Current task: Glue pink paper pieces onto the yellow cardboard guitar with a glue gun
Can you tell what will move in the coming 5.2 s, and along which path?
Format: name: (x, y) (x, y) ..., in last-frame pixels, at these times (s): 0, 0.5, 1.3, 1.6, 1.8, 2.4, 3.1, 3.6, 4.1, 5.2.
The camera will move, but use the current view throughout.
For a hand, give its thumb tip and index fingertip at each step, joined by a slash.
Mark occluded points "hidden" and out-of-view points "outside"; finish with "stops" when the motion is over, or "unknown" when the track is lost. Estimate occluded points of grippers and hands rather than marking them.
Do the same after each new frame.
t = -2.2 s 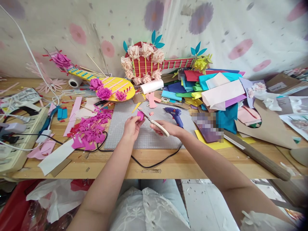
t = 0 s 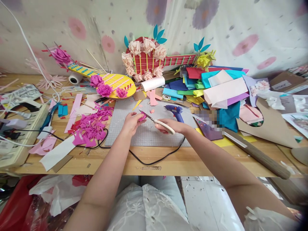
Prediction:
white-handled scissors: (157, 122) (159, 124) (153, 117) (150, 116) (157, 112) (156, 112) (150, 120) (151, 120) (152, 121) (153, 122)
small magenta paper petal: (142, 117) (142, 119) (143, 117) (144, 117) (145, 114) (142, 111) (139, 108) (139, 108) (140, 109) (142, 113)
left hand: (143, 114)/(137, 114) (145, 118)/(138, 114) (145, 117)/(137, 112) (144, 118)/(137, 112) (143, 117)/(137, 112) (140, 114)/(133, 115) (138, 111)/(131, 114) (138, 112)/(133, 114) (139, 113)/(135, 113) (141, 115)/(135, 114)
right hand: (153, 127)/(161, 129) (156, 131)/(164, 130) (147, 116)/(149, 121) (143, 118)/(145, 118) (145, 114)/(150, 114) (148, 113)/(152, 115) (144, 123)/(151, 127) (144, 123)/(152, 127) (145, 125)/(153, 127) (147, 127)/(155, 129)

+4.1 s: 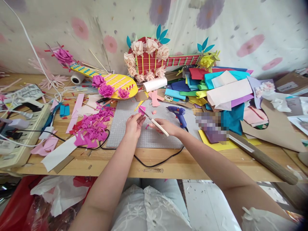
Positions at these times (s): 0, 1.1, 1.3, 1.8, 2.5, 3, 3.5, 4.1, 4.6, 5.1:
white-handled scissors: (154, 122) (155, 124) (156, 124) (156, 124) (157, 126) (155, 124) (153, 121) (151, 117) (154, 114) (156, 124)
small magenta paper petal: (142, 110) (144, 114) (144, 114) (144, 115) (144, 118) stops
left hand: (141, 114)/(137, 114) (143, 116)/(137, 115) (143, 116)/(136, 115) (143, 117)/(135, 115) (142, 120)/(135, 115) (142, 121)/(133, 116) (141, 120)/(135, 118) (144, 122)/(140, 112) (141, 118)/(135, 111) (141, 118)/(138, 113)
right hand: (148, 126)/(155, 128) (150, 129)/(157, 131) (150, 129)/(158, 130) (150, 130)/(158, 130) (153, 131)/(159, 132) (150, 129)/(159, 130) unknown

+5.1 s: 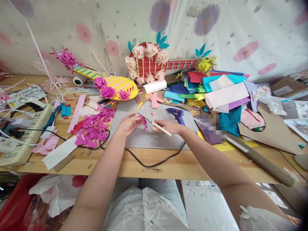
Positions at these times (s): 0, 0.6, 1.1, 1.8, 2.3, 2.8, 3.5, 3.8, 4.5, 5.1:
white-handled scissors: (155, 124) (155, 125) (155, 125) (156, 126) (156, 126) (157, 117) (151, 114) (153, 113) (159, 117) (158, 118)
small magenta paper petal: (143, 119) (144, 121) (144, 121) (143, 122) (143, 123) (144, 122) (143, 123) (140, 123) (132, 125) (133, 125)
left hand: (141, 118)/(138, 114) (141, 120)/(141, 118) (141, 120)/(141, 118) (141, 122)/(142, 121) (142, 123)/(143, 121) (143, 123)/(137, 117) (144, 123)/(135, 116) (141, 122)/(132, 114) (130, 123)/(127, 115) (128, 123)/(129, 114)
right hand: (150, 130)/(157, 130) (150, 131)/(158, 131) (151, 130)/(158, 131) (153, 133)/(161, 133) (154, 134)/(162, 134) (151, 123)/(158, 125) (142, 126)/(149, 121) (145, 124)/(151, 120) (154, 121)/(158, 121) (153, 121)/(157, 122)

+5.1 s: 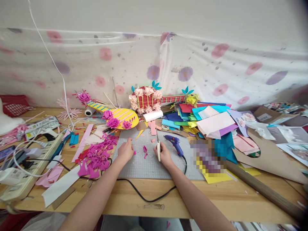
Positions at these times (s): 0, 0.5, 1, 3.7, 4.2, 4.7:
red cardboard guitar with pale pink flowers: (149, 101) (149, 101) (149, 101) (147, 85) (146, 88) (146, 90)

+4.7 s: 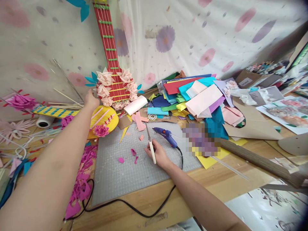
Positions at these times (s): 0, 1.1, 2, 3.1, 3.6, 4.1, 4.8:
white-handled scissors: (151, 144) (152, 141) (152, 143) (148, 156) (145, 157) stops
small magenta paper piece: (133, 152) (134, 146) (138, 148) (129, 144) (128, 145) (129, 146) (130, 147)
red cardboard guitar with pale pink flowers: (116, 76) (115, 86) stops
left hand: (99, 100)/(94, 90) (134, 152)/(136, 141) (141, 149)/(134, 146) (127, 148)/(121, 147) (127, 150)/(121, 149) (128, 149)/(125, 150) (129, 150)/(123, 151)
right hand: (145, 150)/(149, 149) (146, 149)/(150, 147) (141, 151)/(147, 146) (143, 166)/(151, 162) (140, 169)/(149, 164) stops

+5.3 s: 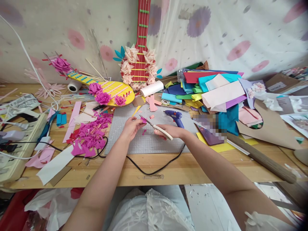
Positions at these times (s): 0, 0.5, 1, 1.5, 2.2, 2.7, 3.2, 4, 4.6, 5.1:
white-handled scissors: (157, 127) (158, 129) (158, 129) (158, 129) (158, 130) (158, 118) (158, 113) (159, 113) (154, 111) (154, 112)
small magenta paper piece: (143, 120) (144, 122) (143, 123) (143, 124) (143, 127) (145, 120) (147, 122) (148, 119) (147, 122) (145, 121)
left hand: (143, 121)/(136, 119) (144, 122)/(140, 119) (144, 123)/(138, 118) (146, 125)/(141, 118) (144, 127)/(140, 119) (143, 122)/(142, 119) (143, 123)/(138, 117) (147, 123)/(147, 121) (147, 121)/(141, 117) (147, 121)/(139, 119)
right hand: (152, 133)/(159, 134) (154, 135)/(161, 136) (155, 136)/(161, 135) (156, 135)/(162, 137) (156, 136)/(162, 136) (150, 118)/(152, 121) (147, 119)/(153, 118) (150, 121)/(151, 118) (148, 123)/(152, 118) (146, 120)/(151, 119)

